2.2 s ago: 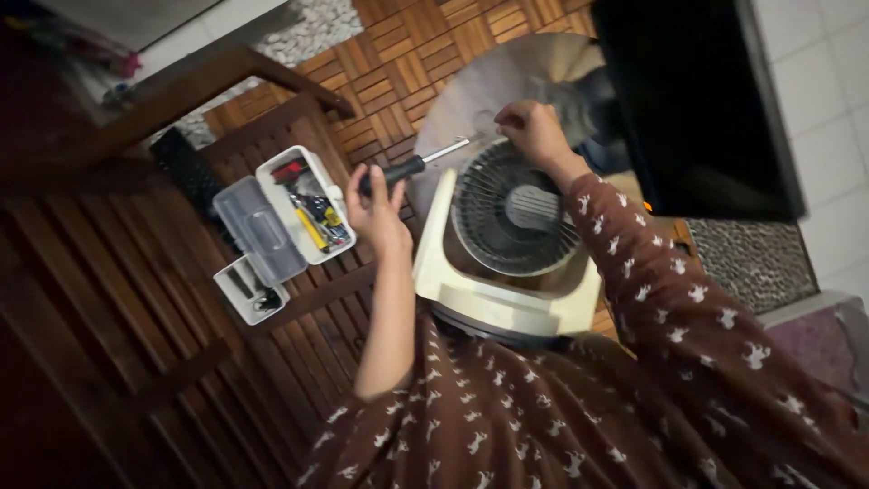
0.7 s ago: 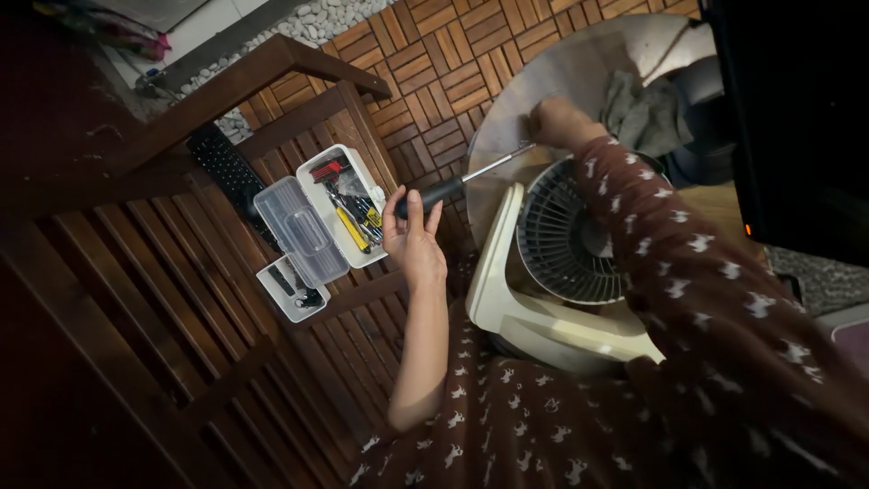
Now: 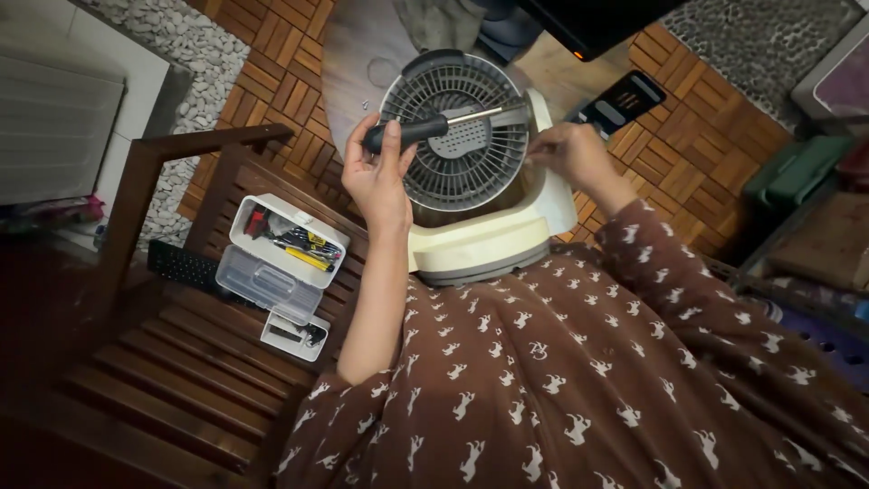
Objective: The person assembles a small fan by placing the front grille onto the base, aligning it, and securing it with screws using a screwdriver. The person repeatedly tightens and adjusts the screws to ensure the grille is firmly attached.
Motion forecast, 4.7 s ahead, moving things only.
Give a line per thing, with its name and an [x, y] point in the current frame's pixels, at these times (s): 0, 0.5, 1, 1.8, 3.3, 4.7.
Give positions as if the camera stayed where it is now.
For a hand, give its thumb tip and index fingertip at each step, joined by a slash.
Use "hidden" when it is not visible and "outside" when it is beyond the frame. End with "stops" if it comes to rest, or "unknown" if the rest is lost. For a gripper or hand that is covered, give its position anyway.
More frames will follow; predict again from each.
black-handled screwdriver: [432, 128] [455, 168] [460, 188] stops
left hand: [392, 128]/[379, 115] [446, 168]/[424, 153] [453, 189]/[427, 173] [452, 179]/[428, 162] [461, 189]/[438, 174] [462, 183]/[437, 168]
right hand: [530, 159]/[529, 149] [523, 170]/[528, 168] [519, 168]/[520, 167] [507, 163]/[508, 159] [515, 171]/[517, 172] [525, 169]/[509, 162]

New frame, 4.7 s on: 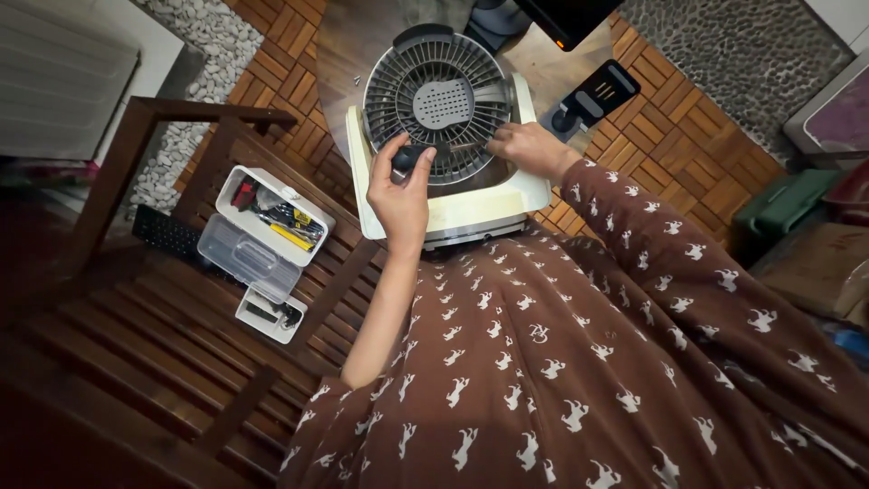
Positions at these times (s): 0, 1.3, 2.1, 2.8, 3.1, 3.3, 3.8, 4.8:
black-handled screwdriver: [426, 153] [433, 146] [432, 152] [432, 150] [432, 151] [431, 149] [434, 149] [460, 147]
left hand: [431, 150]/[408, 133] [438, 148]/[414, 128] [437, 152]/[414, 131] [435, 150]/[413, 131] [435, 150]/[414, 130] [436, 150]/[413, 131] [439, 150]/[416, 132] [472, 154]/[452, 130]

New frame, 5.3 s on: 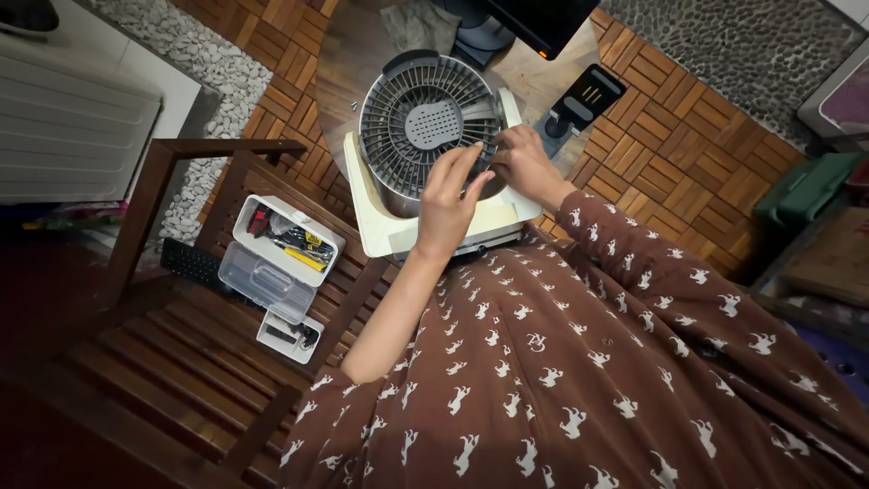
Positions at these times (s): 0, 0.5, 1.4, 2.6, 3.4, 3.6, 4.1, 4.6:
black-handled screwdriver: [475, 164] [492, 159] [494, 145] [485, 156] [491, 164] [496, 164] [502, 162] [498, 169]
left hand: [490, 175]/[477, 145] [502, 172]/[498, 137] [499, 163]/[493, 127] [492, 162]/[485, 127] [485, 173]/[490, 131] [488, 174]/[500, 129] [493, 177]/[509, 137] [513, 186]/[515, 144]
right hand: [498, 170]/[492, 163] [496, 173]/[490, 157] [497, 167]/[490, 156] [502, 199]/[491, 179] [497, 196]/[488, 172] [495, 196]/[487, 171] [491, 180]/[488, 169] [487, 185]/[476, 156]

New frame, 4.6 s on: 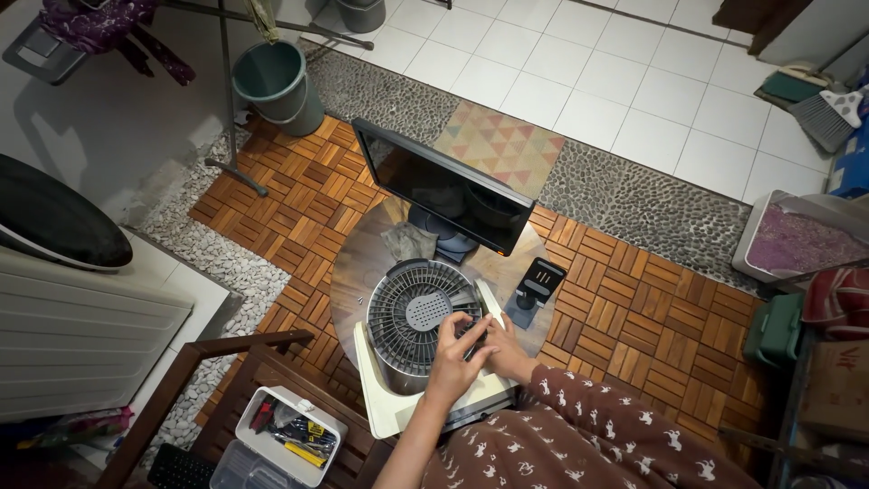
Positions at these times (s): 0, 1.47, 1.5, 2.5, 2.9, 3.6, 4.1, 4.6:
left hand: [492, 351]/[488, 317] [488, 343]/[485, 309] [489, 344]/[487, 310] [479, 334]/[481, 304] [484, 339]/[484, 309] [479, 330]/[477, 300] [484, 334]/[476, 299] [475, 332]/[477, 301]
right hand: [480, 358]/[467, 333] [485, 361]/[479, 348] [485, 361]/[479, 348] [480, 357]/[475, 348] [478, 362]/[469, 342] [480, 358]/[476, 352] stops

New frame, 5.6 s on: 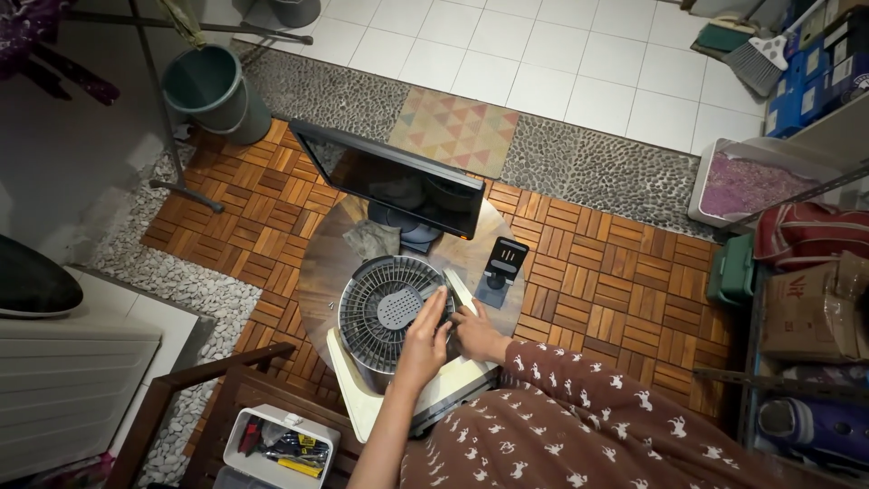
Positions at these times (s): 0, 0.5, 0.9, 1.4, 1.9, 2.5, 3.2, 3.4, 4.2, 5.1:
left hand: [446, 325]/[445, 288] [445, 321]/[441, 285] [448, 327]/[446, 295] [444, 321]/[438, 293] [453, 328]/[448, 299] [451, 329]/[445, 298] [456, 321]/[452, 291] [453, 325]/[453, 290] [458, 321]/[448, 295] [447, 338]/[449, 326]
right hand: [457, 345]/[455, 338] [457, 346]/[453, 335] [456, 345]/[456, 340] [456, 347]/[454, 340] [456, 346]/[452, 332] [453, 342]/[452, 333] [458, 349]/[449, 331] [458, 345]/[453, 333] [463, 344]/[456, 334] [473, 333]/[477, 291]

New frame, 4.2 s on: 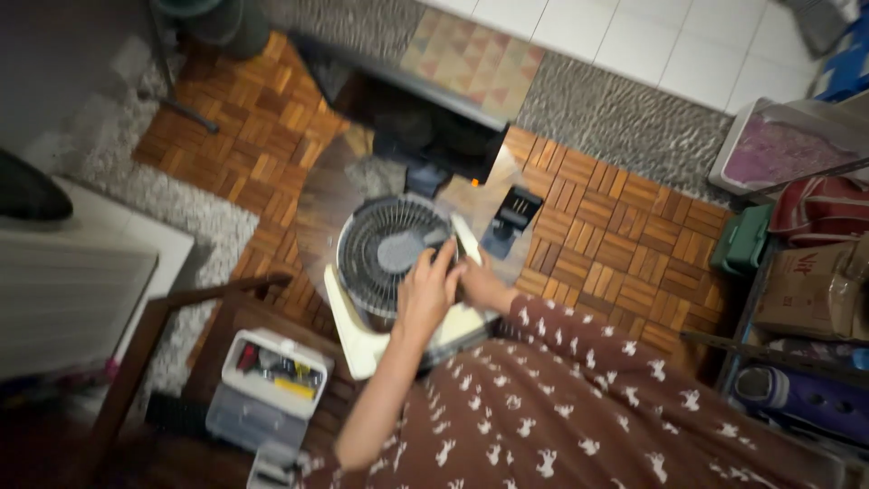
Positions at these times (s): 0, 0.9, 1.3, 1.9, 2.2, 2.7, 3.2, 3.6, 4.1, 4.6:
black-handled screwdriver: [449, 265] [452, 272] [466, 279] [450, 265] [450, 263] [452, 260] [451, 260] [417, 281] [374, 306] [332, 332]
small cream fan with grey grille: [402, 280] [406, 284] [405, 285] [401, 290] [401, 285] [401, 285] [404, 286] [405, 287] [406, 287] [391, 304]
left hand: [459, 271]/[451, 243] [445, 287]/[449, 274] [462, 298]/[466, 294] [448, 277]/[442, 270] [453, 280]/[450, 275] [456, 287]/[455, 287] [446, 274]/[447, 269] [458, 292]/[459, 287] [441, 290]/[440, 286] [333, 350]/[332, 342]
right hand: [459, 292]/[453, 282] [471, 282]/[479, 241] [469, 281]/[479, 241] [456, 273]/[448, 255] [451, 266]/[445, 255] [450, 272]/[444, 259] [456, 267]/[448, 257] [454, 274]/[448, 258] [459, 269]/[459, 260] [415, 271]/[414, 265]

